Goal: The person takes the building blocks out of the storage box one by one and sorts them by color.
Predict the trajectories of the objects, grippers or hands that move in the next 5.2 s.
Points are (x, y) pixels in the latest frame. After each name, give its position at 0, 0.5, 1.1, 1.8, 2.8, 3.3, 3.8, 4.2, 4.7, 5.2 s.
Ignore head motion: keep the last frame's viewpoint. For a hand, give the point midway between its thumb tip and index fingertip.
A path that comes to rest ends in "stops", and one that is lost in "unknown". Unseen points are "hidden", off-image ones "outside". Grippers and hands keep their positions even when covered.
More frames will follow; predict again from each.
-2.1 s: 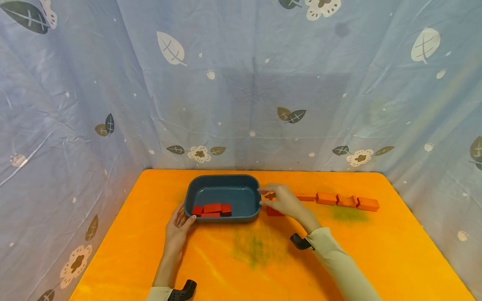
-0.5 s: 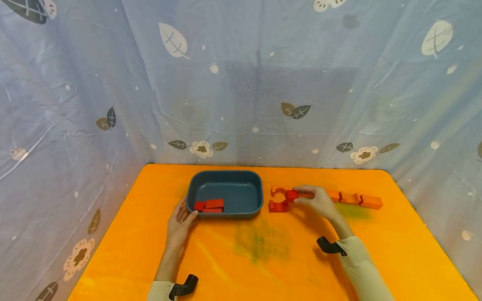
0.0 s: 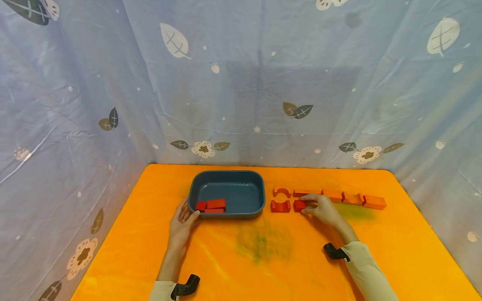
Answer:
thick red rectangular block: (216, 203) (216, 203) (216, 203) (215, 204) (251, 192) (296, 195) (317, 208) stops
right hand: (302, 206) (295, 197) (242, 198) (221, 205) (258, 192) (303, 196) (324, 208) (321, 206) (286, 192) (229, 202)

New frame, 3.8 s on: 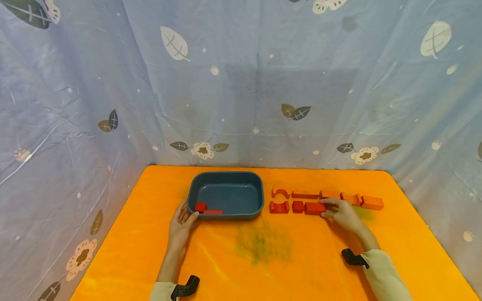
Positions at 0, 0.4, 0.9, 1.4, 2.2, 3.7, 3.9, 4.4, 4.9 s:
thin flat red block: (213, 212) (213, 212) (213, 212) (213, 212) (216, 206) (335, 204) (335, 207) stops
right hand: (322, 208) (319, 207) (284, 192) (228, 203) (222, 206) (342, 206) stops

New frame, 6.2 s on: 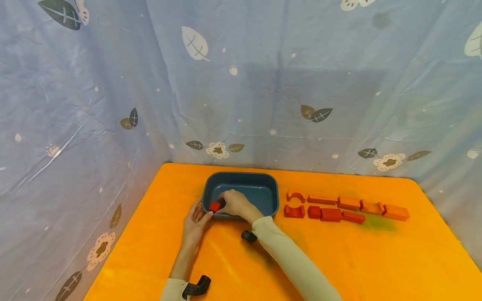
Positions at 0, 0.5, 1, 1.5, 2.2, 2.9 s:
small red cube block: (215, 207) (222, 201) (250, 196) (318, 201) (373, 221) (373, 220)
right hand: (218, 209) (224, 204) (252, 197) (321, 202) (379, 223) (376, 222)

